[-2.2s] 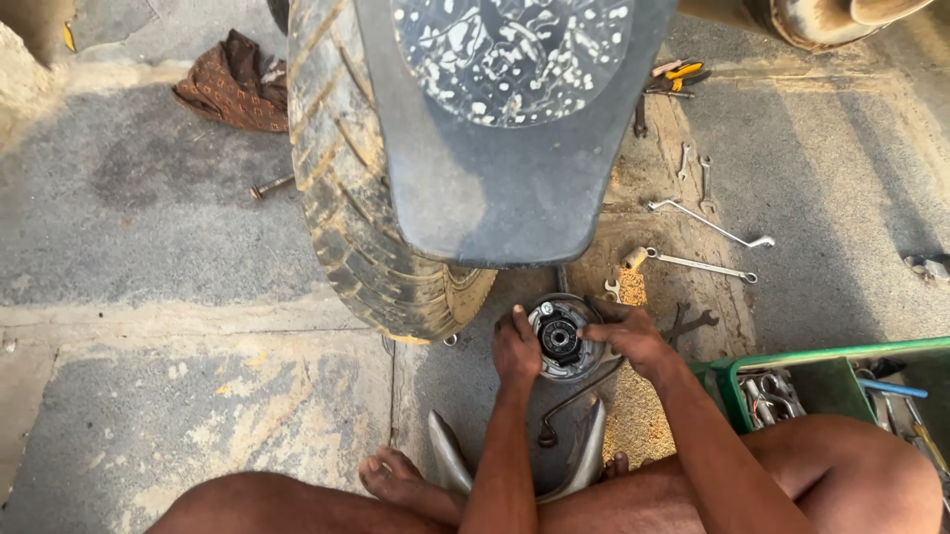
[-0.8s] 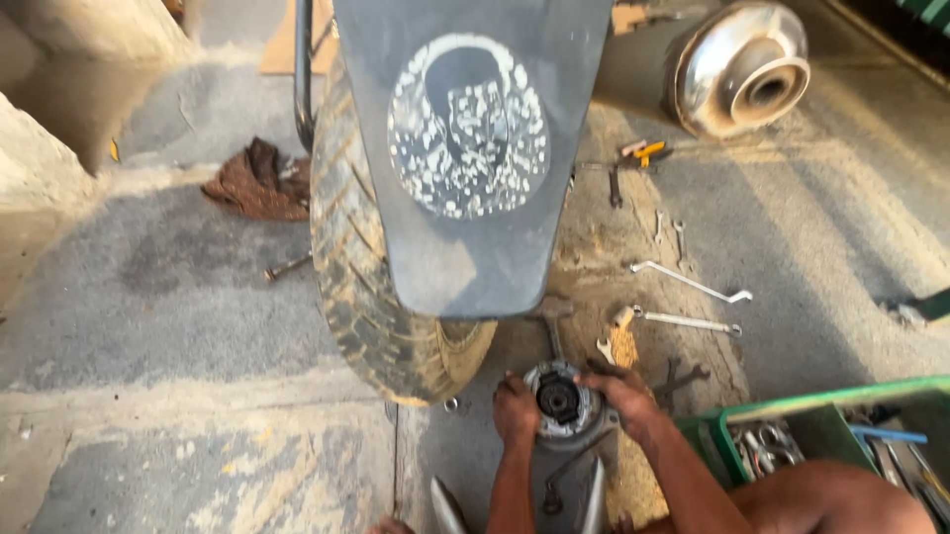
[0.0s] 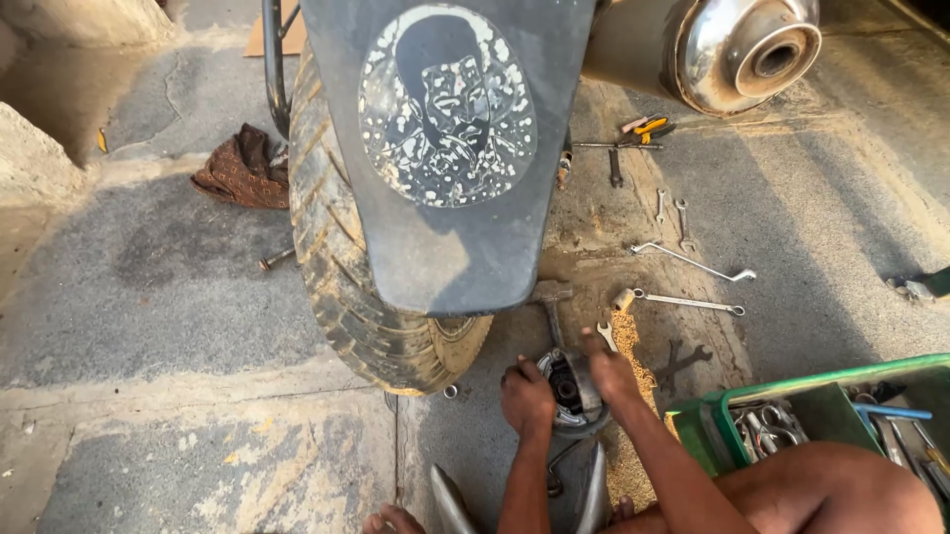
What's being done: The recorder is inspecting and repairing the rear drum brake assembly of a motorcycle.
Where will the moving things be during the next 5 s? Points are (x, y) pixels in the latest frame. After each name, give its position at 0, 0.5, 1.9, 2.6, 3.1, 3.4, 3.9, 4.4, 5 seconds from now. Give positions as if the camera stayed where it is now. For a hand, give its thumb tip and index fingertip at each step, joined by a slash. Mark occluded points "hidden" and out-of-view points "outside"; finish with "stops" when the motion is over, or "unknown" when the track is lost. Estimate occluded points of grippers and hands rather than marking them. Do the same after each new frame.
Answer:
right hand: (590, 331)/(594, 357) (570, 340)/(597, 366) (577, 341)/(595, 357) (579, 340)/(598, 355) (580, 340)/(596, 357) (579, 342)/(595, 373) (579, 342)/(594, 362) (587, 350)/(596, 358) (596, 343)/(602, 374)

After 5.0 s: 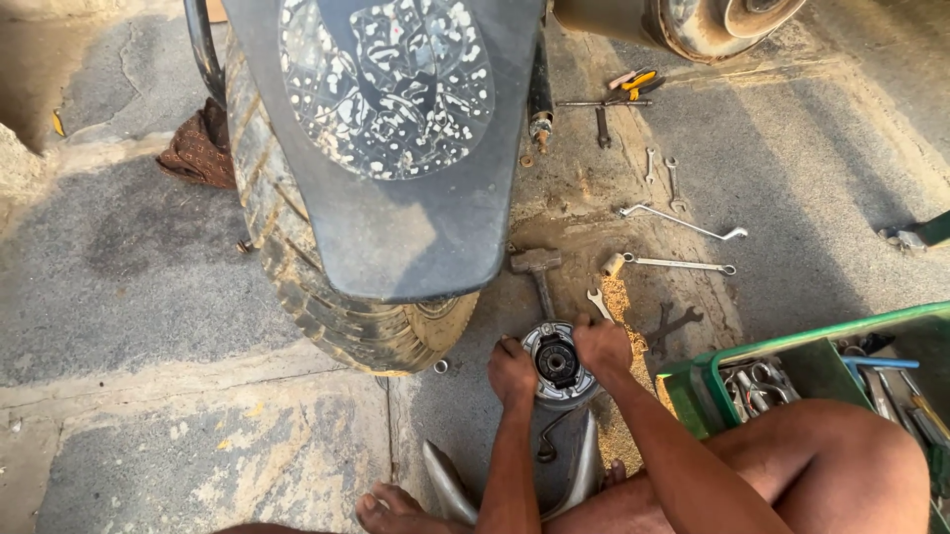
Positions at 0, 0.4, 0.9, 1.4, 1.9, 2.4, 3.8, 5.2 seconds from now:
motorcycle rear wheel with dusty tire: (322, 291) (322, 291) (322, 291) (357, 309) (369, 316) (434, 319) (442, 319) (442, 319)
left hand: (507, 335)/(517, 345) (503, 335)/(512, 341) (502, 336)/(506, 340) (472, 331)/(408, 363) (460, 328)/(384, 351) (497, 337)/(414, 354) (504, 337)/(490, 341) (491, 322)/(494, 343)
right hand: (585, 314)/(593, 344) (577, 315)/(581, 332) (571, 321)/(575, 334) (567, 321)/(571, 338) (561, 319)/(569, 331) (561, 318)/(568, 329) (590, 325)/(584, 332) (572, 307)/(562, 321)

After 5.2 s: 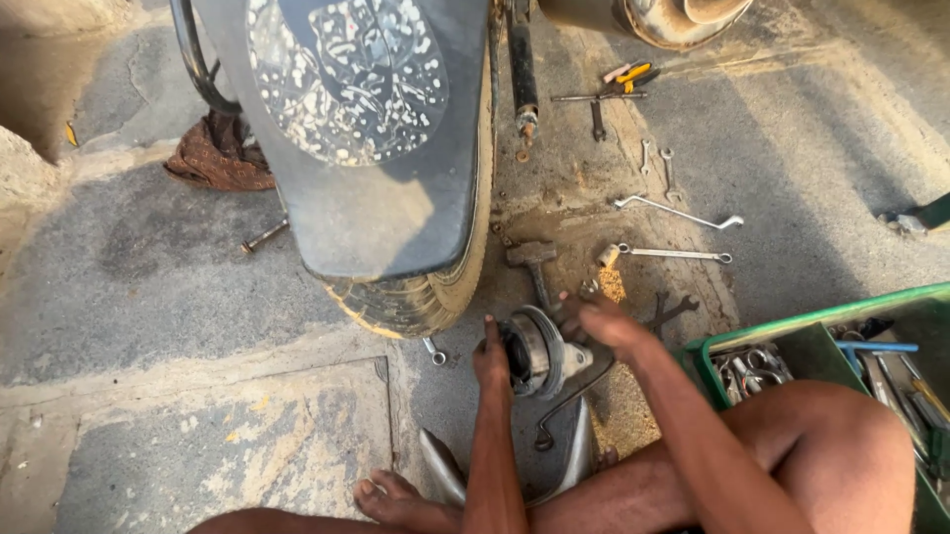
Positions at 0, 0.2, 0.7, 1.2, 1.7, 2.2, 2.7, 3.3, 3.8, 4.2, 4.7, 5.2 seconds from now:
round metal drum brake assembly: (534, 353) (530, 355) (523, 351) (539, 356) (541, 359) (588, 337) (591, 339) (578, 337) (593, 338) (602, 343) (555, 343) (542, 349)
left hand: (487, 318)/(491, 340) (481, 326)/(515, 326) (495, 329)/(526, 331) (495, 326)/(541, 328) (493, 325)/(540, 326) (535, 329)/(539, 303) (572, 319)/(556, 299) (554, 313)/(544, 311) (578, 316)/(563, 301) (599, 327)/(571, 302) (571, 356)/(533, 298) (566, 357)/(516, 307)
right hand: (564, 301)/(556, 316) (562, 310)/(552, 307) (572, 299)/(577, 277) (565, 295)/(584, 281) (572, 298)/(570, 288) (649, 273)/(622, 294) (645, 272)/(635, 289) (642, 272)/(614, 284) (648, 275)/(628, 282) (661, 279)/(628, 290) (567, 309)/(603, 299) (551, 312)/(566, 318)

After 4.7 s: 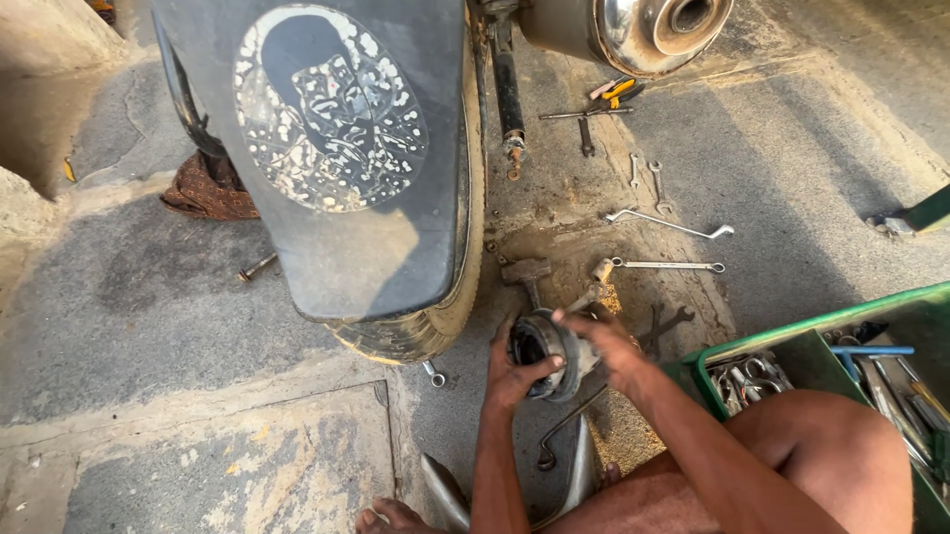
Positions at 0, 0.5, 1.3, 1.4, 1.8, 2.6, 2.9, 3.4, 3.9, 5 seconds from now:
left hand: (562, 366)/(523, 308) (559, 367)/(508, 318) (481, 345)/(491, 344) (482, 344)/(493, 343) (483, 341)/(491, 345) (494, 344)/(499, 362) (495, 346)/(502, 360) (492, 338)/(497, 340) (490, 337)/(488, 337) (523, 345)/(511, 342)
right hand: (556, 319)/(594, 306) (543, 322)/(558, 327) (533, 336)/(558, 345) (533, 334)/(558, 349) (550, 314)/(557, 331) stops

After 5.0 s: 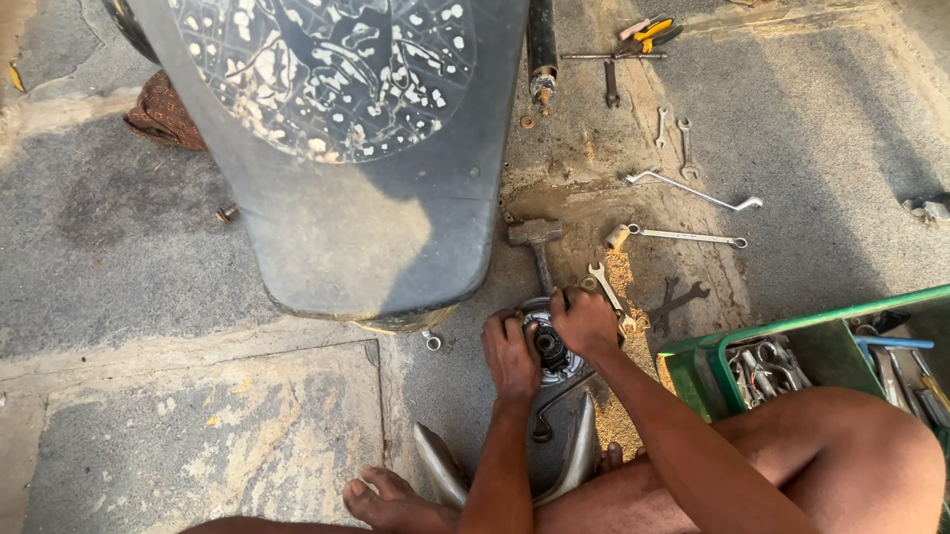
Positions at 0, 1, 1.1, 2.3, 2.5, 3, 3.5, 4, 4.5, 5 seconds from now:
right hand: (558, 290)/(563, 306) (558, 290)/(563, 307) (557, 290)/(563, 308) (557, 289)/(562, 305) (557, 288)/(562, 305) (556, 289)/(560, 305) (554, 289)/(560, 306) (556, 289)/(560, 298) (586, 281)/(591, 289) (577, 300)/(584, 323)

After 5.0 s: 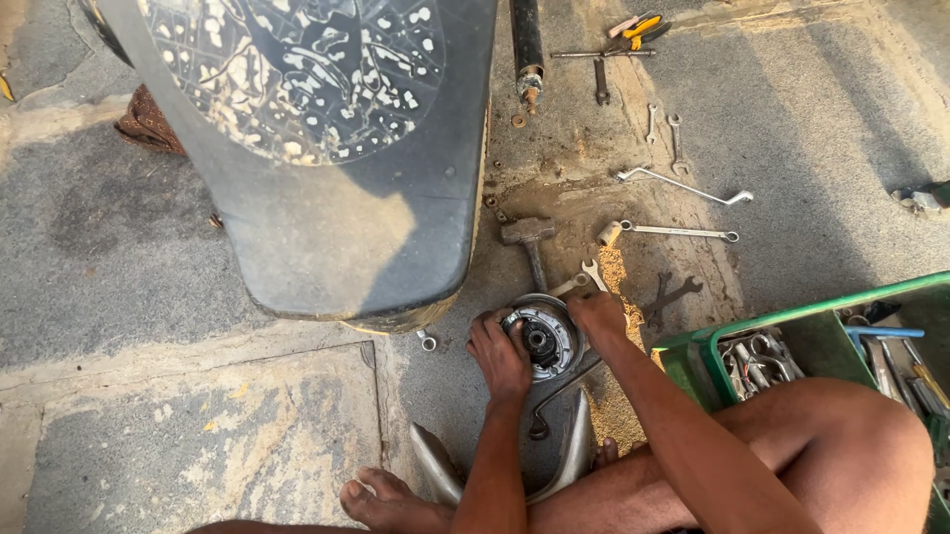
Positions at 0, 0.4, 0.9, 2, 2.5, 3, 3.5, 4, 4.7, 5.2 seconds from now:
round metal drum brake assembly: (540, 338) (539, 336) (537, 336) (529, 331) (528, 331) (527, 329) (524, 325) (521, 321) (515, 318) (523, 314)
left hand: (517, 320)/(504, 312) (517, 319)/(501, 311) (511, 318)/(497, 309) (496, 320)/(489, 308) (495, 318)/(487, 308) (492, 318)/(485, 307) (485, 320)/(481, 308) (481, 305)/(476, 303) (480, 299)/(472, 298) (498, 301)/(478, 295)
right hand: (572, 301)/(580, 323) (569, 297)/(577, 323) (568, 296)/(576, 329) (566, 295)/(573, 316) (562, 290)/(570, 316) (558, 291)/(568, 314) (563, 275)/(563, 288) (561, 274)/(567, 273) (536, 294)/(534, 285) (549, 295)/(550, 285)

